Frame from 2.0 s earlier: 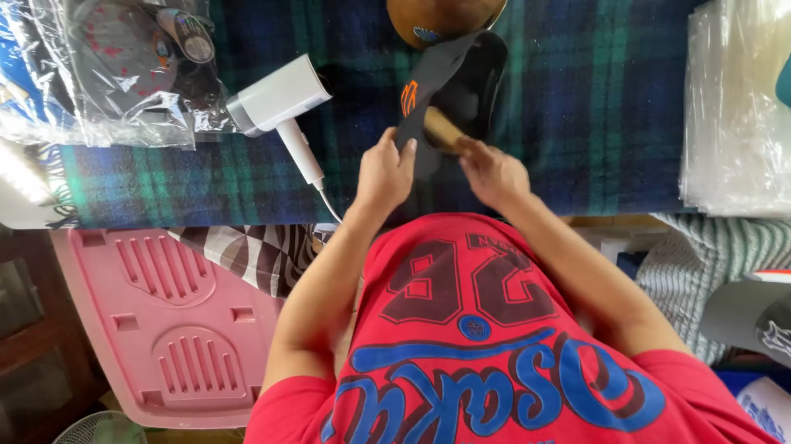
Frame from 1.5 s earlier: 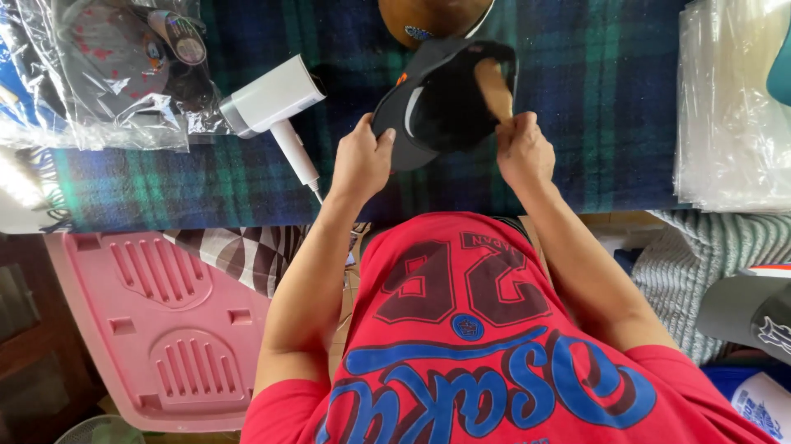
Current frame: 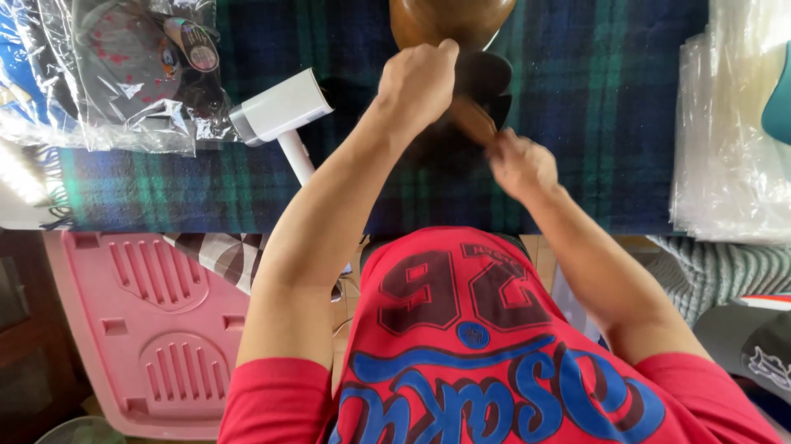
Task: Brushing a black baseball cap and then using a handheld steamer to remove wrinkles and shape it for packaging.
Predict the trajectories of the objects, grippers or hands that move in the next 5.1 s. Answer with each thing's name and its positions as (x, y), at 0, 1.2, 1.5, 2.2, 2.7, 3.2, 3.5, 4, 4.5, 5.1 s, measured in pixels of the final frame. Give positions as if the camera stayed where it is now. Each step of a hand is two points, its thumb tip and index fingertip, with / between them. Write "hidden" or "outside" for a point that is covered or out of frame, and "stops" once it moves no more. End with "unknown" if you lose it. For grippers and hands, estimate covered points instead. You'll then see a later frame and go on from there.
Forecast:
black baseball cap: (460, 105) (465, 140) (467, 143) (471, 140) (445, 136) (451, 138) (463, 157) (461, 148) (455, 148) (460, 133)
wooden brush: (478, 126) (484, 91) (489, 95) (444, 177) (550, 131) (547, 140) stops
cardboard cap insert: hidden hidden hidden hidden hidden hidden (488, 56) (580, 53) (441, 140) (459, 144)
left hand: (430, 75)/(440, 72) (428, 166)/(416, 140) (433, 170)/(423, 144) (403, 146)/(409, 143) (383, 160)/(377, 143) (422, 195)/(411, 176) (415, 186)/(386, 167) (412, 173)/(391, 139) (414, 179)/(380, 136) (439, 129)/(443, 121)
right hand: (492, 147)/(502, 144) (489, 119)/(508, 113) (491, 128)/(509, 123) (461, 187)/(473, 182) (547, 154)/(548, 147) (539, 90)/(543, 90) (494, 40)/(512, 33) (619, 60)/(607, 34) (494, 136)/(480, 139) (472, 124)/(465, 122)

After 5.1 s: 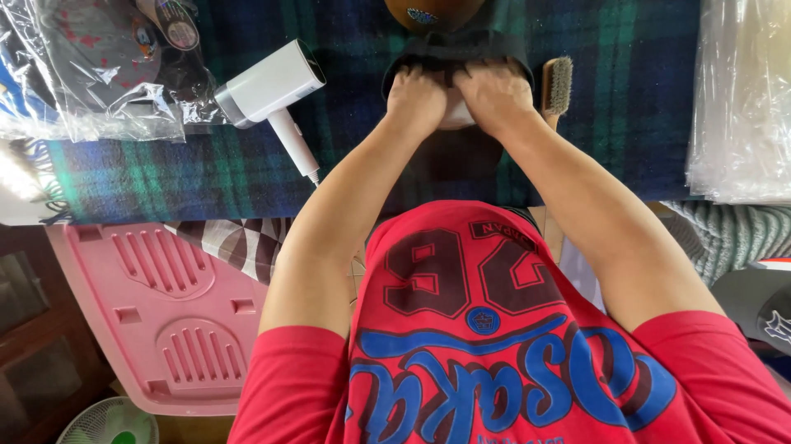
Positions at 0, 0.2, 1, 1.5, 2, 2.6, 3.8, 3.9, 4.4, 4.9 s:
cardboard cap insert: (457, 111) (470, 93) (476, 93) (476, 94) (482, 90) (471, 90) (470, 84) (472, 85) (475, 89) (464, 92)
left hand: (436, 95)/(440, 87) (439, 98)/(442, 85) (439, 127)/(447, 68) (433, 130)/(448, 85) (438, 101)/(447, 78) (431, 111)/(459, 81) (437, 92)/(438, 96) (444, 94)/(440, 99) (452, 101)/(448, 97) (451, 94)/(454, 85)
right hand: (470, 88)/(463, 86) (435, 133)/(436, 129) (426, 149)/(439, 138) (424, 139)/(430, 135) (424, 137)/(424, 133) (421, 139)/(429, 131) (461, 131)/(469, 127) (462, 130)/(470, 129) (470, 125)/(484, 131) (464, 124)/(480, 126)

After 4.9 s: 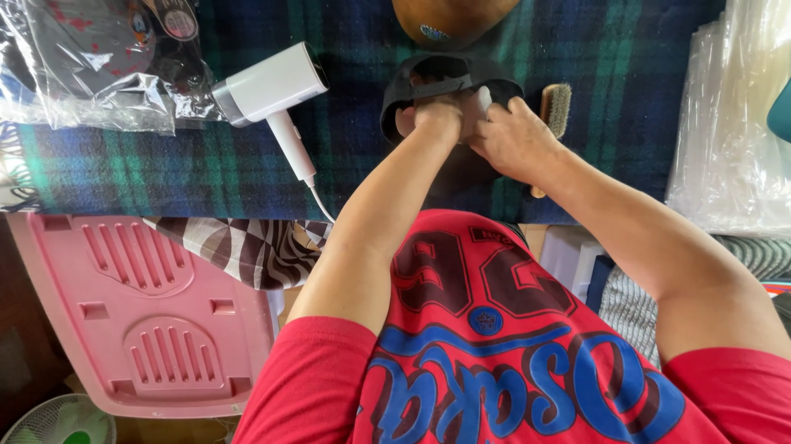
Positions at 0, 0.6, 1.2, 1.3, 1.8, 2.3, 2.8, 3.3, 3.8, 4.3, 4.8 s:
cardboard cap insert: (470, 111) (468, 109) (467, 114) (470, 116) (452, 117) (450, 121) (451, 122) (435, 119) stops
left hand: (457, 112)/(459, 102) (439, 121)/(450, 105) (464, 118)/(466, 100) (459, 128)/(466, 92) (426, 169)/(419, 131) (417, 135)/(423, 122) (420, 130)/(429, 123) (417, 132)/(422, 128) (390, 114)/(388, 106) (384, 111)/(388, 107) (388, 111)/(395, 113)
right hand: (467, 142)/(483, 146) (498, 115)/(498, 109) (494, 114)/(491, 116) (499, 114)/(498, 112) (493, 118)/(495, 112) (482, 152)/(481, 142) (474, 143)/(480, 133) (451, 135)/(460, 124) (407, 112)/(416, 111) (397, 115)/(414, 104) (406, 107)/(419, 114)

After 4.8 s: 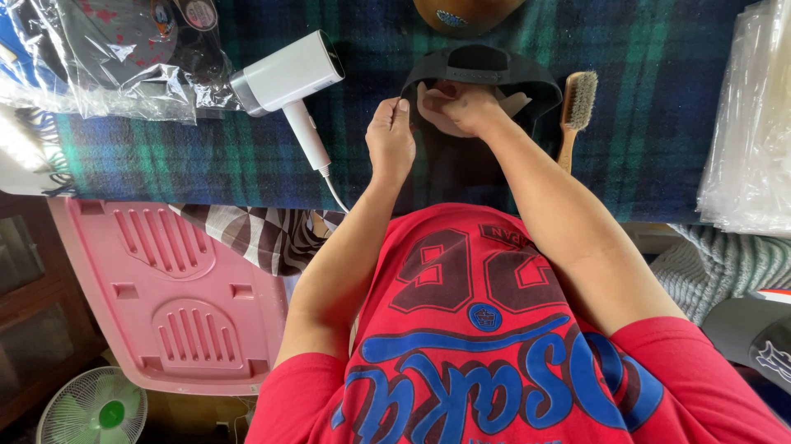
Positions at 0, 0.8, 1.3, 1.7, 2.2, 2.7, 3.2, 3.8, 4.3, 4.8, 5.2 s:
black baseball cap: (476, 113) (473, 120) (490, 114) (480, 109) (478, 109) (477, 113) (486, 122) (500, 97) outside outside (489, 9)
cardboard cap insert: (455, 113) (454, 125) (476, 128) (476, 118) (471, 115) (471, 119) (461, 134) hidden hidden hidden hidden
left hand: (403, 104)/(411, 107) (398, 91)/(402, 86) (454, 169)/(460, 119) (442, 156)/(439, 114) (449, 153)/(432, 113) (439, 130)/(437, 104) (435, 136)/(429, 114) (465, 66)/outside outside outside outside
right hand: (423, 99)/(436, 107) (416, 109)/(425, 99) (500, 172)/(495, 121) (504, 161)/(514, 119) (502, 152)/(515, 112) (499, 148)/(508, 114) (517, 55)/(498, 56) (546, 65)/(526, 5) outside outside outside

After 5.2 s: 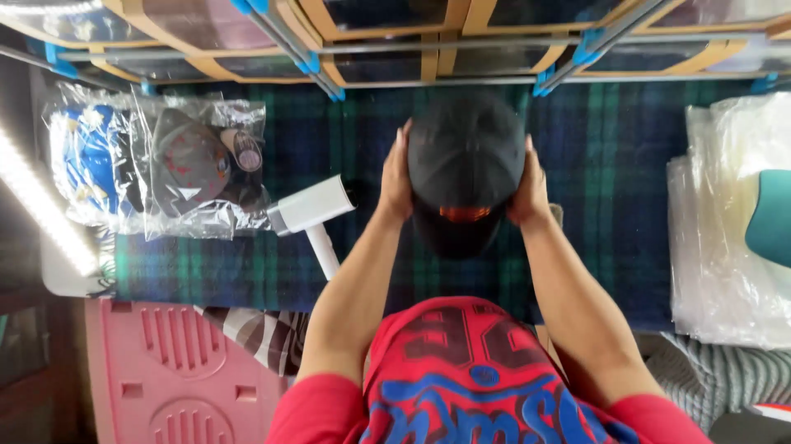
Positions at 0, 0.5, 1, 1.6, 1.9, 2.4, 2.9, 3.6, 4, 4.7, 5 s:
black baseball cap: (463, 170) (460, 230) (460, 219) (460, 226) (457, 235) stops
wooden brush: (555, 218) (555, 218) (555, 218) (555, 218) (555, 218) (555, 218) (573, 232) (422, 199) (413, 195) (385, 234) (385, 236)
left hand: (401, 130)/(412, 118) (403, 190)/(410, 169) (406, 245)/(402, 233) (398, 241)/(378, 221) (440, 188)/(435, 164) (416, 170)/(433, 163) (377, 273)/(372, 254) (411, 240)/(408, 224) (399, 230)/(404, 231) (386, 266)/(387, 269) (381, 256)/(377, 266)
right hand: (524, 138)/(503, 138) (530, 193)/(524, 167) (523, 234)/(513, 225) (518, 246)/(525, 228) (478, 200)/(482, 166) (497, 167)/(482, 165) (554, 266)/(564, 264) (473, 261)/(478, 242) (480, 240)/(486, 228) stops

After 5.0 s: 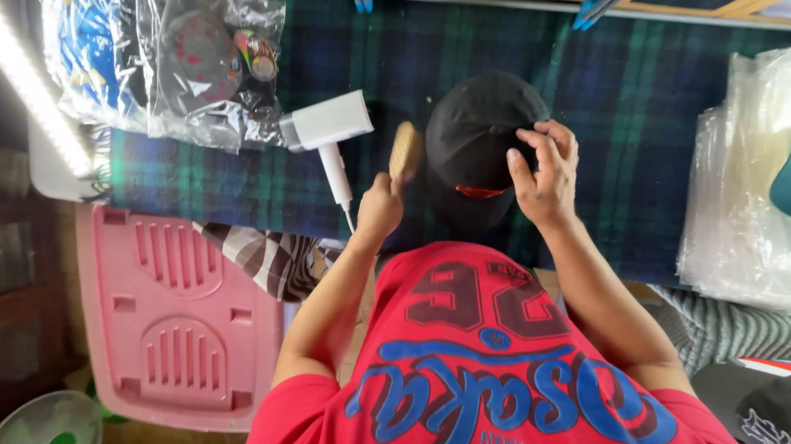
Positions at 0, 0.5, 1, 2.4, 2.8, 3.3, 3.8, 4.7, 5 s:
wooden brush: (402, 160) (459, 125) (503, 97) (557, 142) (518, 87) (554, 163) (560, 69) (573, 51) (508, 128)
left hand: (398, 176)/(392, 189) (462, 174)/(457, 155) (433, 190)/(421, 168) (474, 79)/(483, 71) (494, 171)/(488, 147) (489, 111)/(488, 73) (455, 61)/(447, 39) (444, 111)/(434, 82) (438, 114)/(425, 84)
right hand: (513, 148)/(521, 135) (489, 179)/(488, 141) (538, 130)/(534, 97) (562, 156)/(554, 156) (540, 121)/(543, 97) (559, 184)/(548, 177) (574, 87)/(579, 73) (590, 92)/(598, 61) (556, 135)/(552, 105)

